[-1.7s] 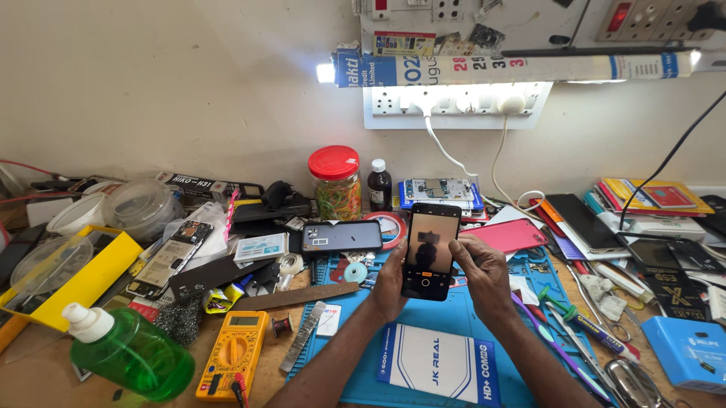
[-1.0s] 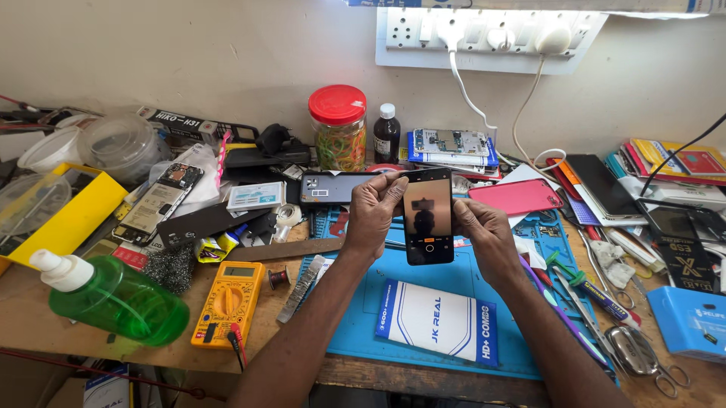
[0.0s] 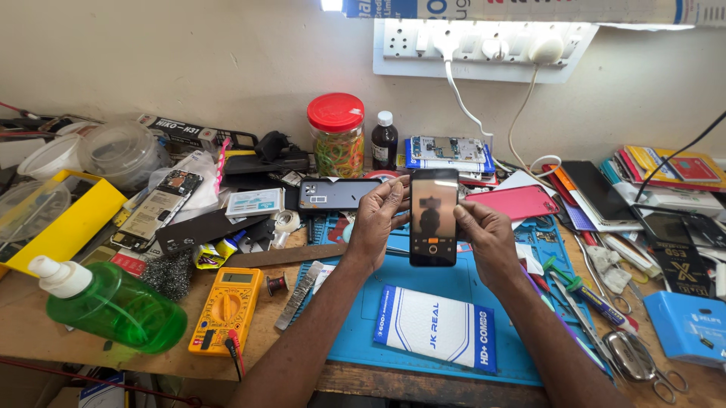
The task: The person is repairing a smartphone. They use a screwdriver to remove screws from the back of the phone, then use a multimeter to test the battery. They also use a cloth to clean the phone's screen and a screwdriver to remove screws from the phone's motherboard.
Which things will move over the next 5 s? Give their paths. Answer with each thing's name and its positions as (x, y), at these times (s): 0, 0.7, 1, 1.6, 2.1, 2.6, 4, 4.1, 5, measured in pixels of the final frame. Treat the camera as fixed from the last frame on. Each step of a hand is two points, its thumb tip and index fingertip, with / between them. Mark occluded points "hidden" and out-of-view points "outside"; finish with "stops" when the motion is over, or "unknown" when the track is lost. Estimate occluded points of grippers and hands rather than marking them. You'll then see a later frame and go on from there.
black smartphone with exposed battery: (433, 218) (446, 204) (426, 218) (429, 229) (417, 220) (442, 333) (433, 326) stops
white cleaning tissue: (529, 258) (529, 258) (529, 258) (529, 258) (529, 258) (529, 258) (533, 266) (476, 305) (392, 326)
left hand: (399, 185)/(415, 179) (425, 211)/(435, 199) (411, 204)/(417, 185) (395, 198)/(448, 193) (390, 210)/(390, 178) (341, 288)/(336, 253) (333, 346)/(330, 311) (352, 351)/(351, 304) (381, 352)/(384, 303)
right hand: (458, 210)/(445, 203) (471, 202)/(459, 192) (435, 225)/(437, 205) (466, 209)/(471, 192) (425, 261)/(431, 210) (470, 377)/(451, 313) (543, 265)/(540, 256) (492, 305)/(481, 286) (402, 378)/(384, 333)

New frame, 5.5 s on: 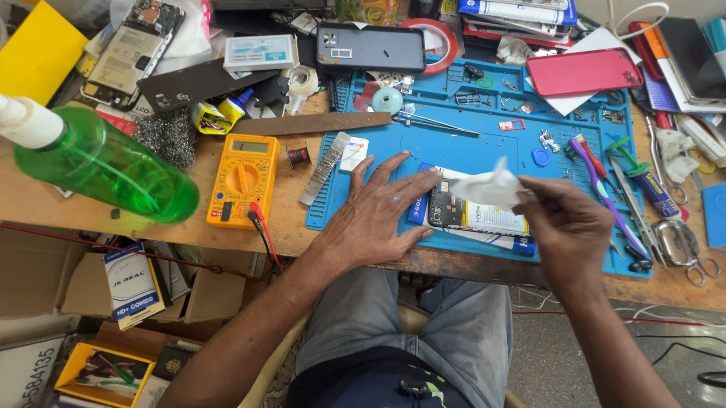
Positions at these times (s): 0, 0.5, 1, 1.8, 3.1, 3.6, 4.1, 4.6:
white cleaning tissue: (488, 188) (439, 212) (452, 221) (488, 213) (462, 233) (452, 233) (229, 109) (34, 117)
left hand: (429, 236)/(437, 175) (434, 231)/(437, 177) (426, 233)/(438, 177) (427, 232)/(437, 170) (414, 238)/(422, 212) (358, 254)/(357, 228) (136, 165)/outside (128, 129)/outside
right hand: (516, 200)/(514, 187) (460, 247)/(439, 213) (472, 235)/(462, 219) (503, 221)/(491, 202) (683, 235)/(676, 220) (475, 251)/(475, 221) (249, 104)/(240, 92) (46, 109)/(33, 88)

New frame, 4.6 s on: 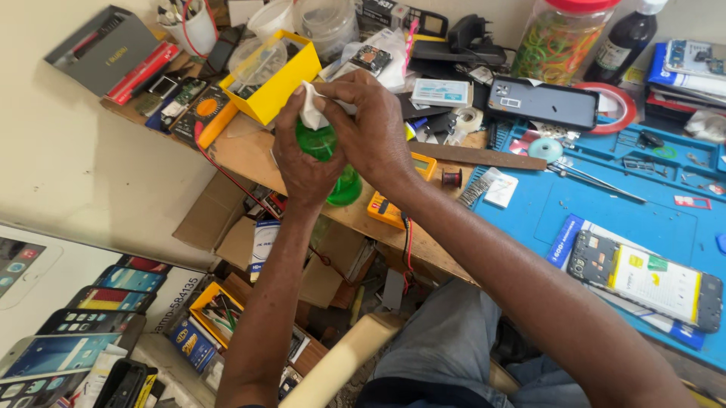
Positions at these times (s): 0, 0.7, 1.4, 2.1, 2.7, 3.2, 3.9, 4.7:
white cleaning tissue: (313, 108) (496, 223) (599, 268) (599, 267) (612, 264) (598, 266) (619, 280) (617, 278)
left hand: (355, 128)/(295, 82) (355, 198)/(304, 159) (523, 269)/(538, 225) (536, 269)/(558, 221) (578, 289)/(603, 218) (574, 283)/(599, 225) stops
right hand: (321, 105)/(319, 90) (524, 240)/(509, 232) (595, 303)/(586, 268) (590, 296)/(585, 266) (619, 284)/(615, 267) (602, 305)/(590, 272) (594, 306)/(588, 274) (592, 315)/(589, 275)

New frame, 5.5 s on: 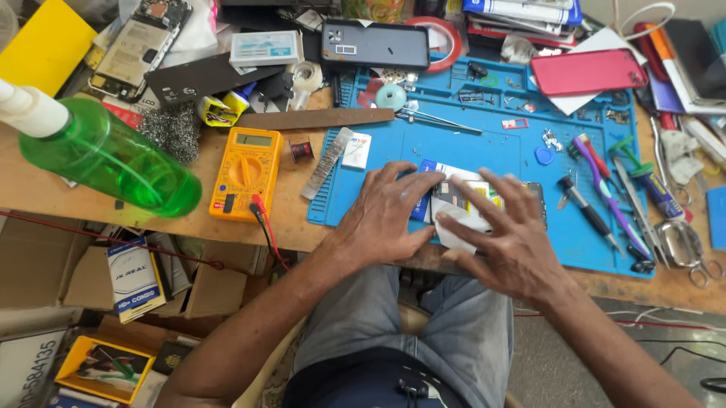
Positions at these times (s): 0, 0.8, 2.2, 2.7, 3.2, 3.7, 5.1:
white cleaning tissue: (456, 228) (452, 215) (471, 187) (463, 218) (457, 213) (453, 213) (457, 219)
long metal tweezers: (635, 204) (635, 204) (635, 204) (635, 204) outside (532, 210) (537, 204)
left hand: (432, 231)/(440, 172) (435, 229)/(436, 174) (442, 225)/(460, 198) (437, 243)/(455, 213) (422, 237)/(446, 212) (430, 249)/(454, 220) (455, 195)/(463, 186)
right hand: (459, 252)/(441, 222) (461, 248)/(441, 217) (485, 231)/(479, 215) (657, 234)/(661, 224) (686, 225)/(722, 184) (485, 212)/(492, 203) (486, 213)/(494, 204)

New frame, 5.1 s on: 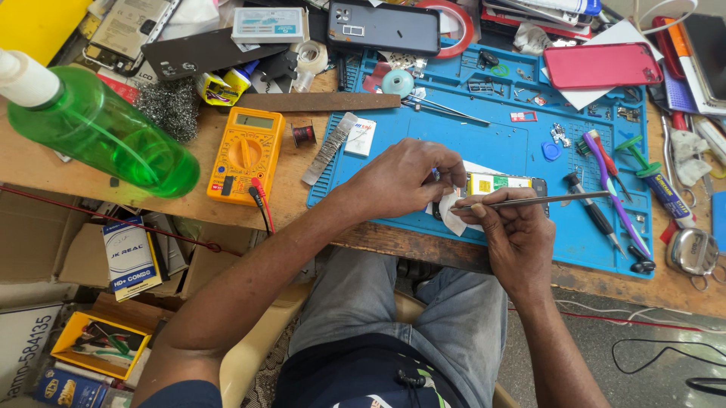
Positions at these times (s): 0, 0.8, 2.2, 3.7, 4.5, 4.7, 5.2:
white cleaning tissue: (453, 212) (455, 214) (446, 210) (401, 171) (453, 207) (398, 163) (354, 140)
long metal tweezers: (533, 201) (531, 199) (535, 195) (622, 205) (661, 210) (655, 186) (709, 209)
left hand: (452, 188)/(460, 180) (453, 195)/(457, 183) (420, 217)/(434, 205) (387, 180)/(395, 165) (415, 229)/(436, 216) (370, 174)/(390, 159) (412, 200)/(437, 152)
right hand: (482, 207)/(490, 198) (485, 204)/(493, 196) (487, 201)/(498, 193) (598, 208)/(606, 201) (590, 203)/(602, 190) (613, 209)/(635, 176) (511, 234)/(518, 171)

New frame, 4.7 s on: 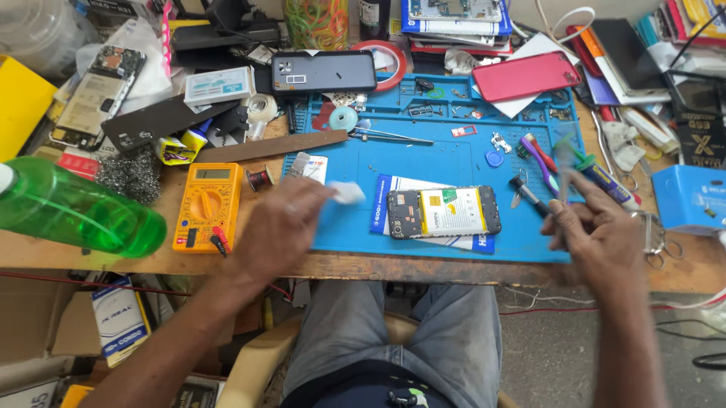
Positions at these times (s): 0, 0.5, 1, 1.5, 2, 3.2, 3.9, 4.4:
black smartphone with exposed battery: (444, 212) (442, 215) (470, 184) (454, 138) (434, 142) (437, 140) (429, 149) (426, 161)
white cleaning tissue: (346, 193) (303, 178) stops
long metal tweezers: (565, 181) (572, 202) stops
left hand: (320, 207)/(337, 191) (358, 226)/(371, 179) (405, 191)/(398, 140) (434, 127)/(441, 112) (436, 115)/(444, 95) (408, 101)/(429, 102) (430, 114)/(437, 106) (426, 130)/(427, 119)
right hand: (552, 205)/(566, 171) (460, 243)/(454, 184) (507, 204)/(460, 193) (467, 173)/(466, 153) (466, 144)/(458, 139) (468, 156)/(456, 141) (460, 163)/(454, 148) (456, 156)/(454, 150)

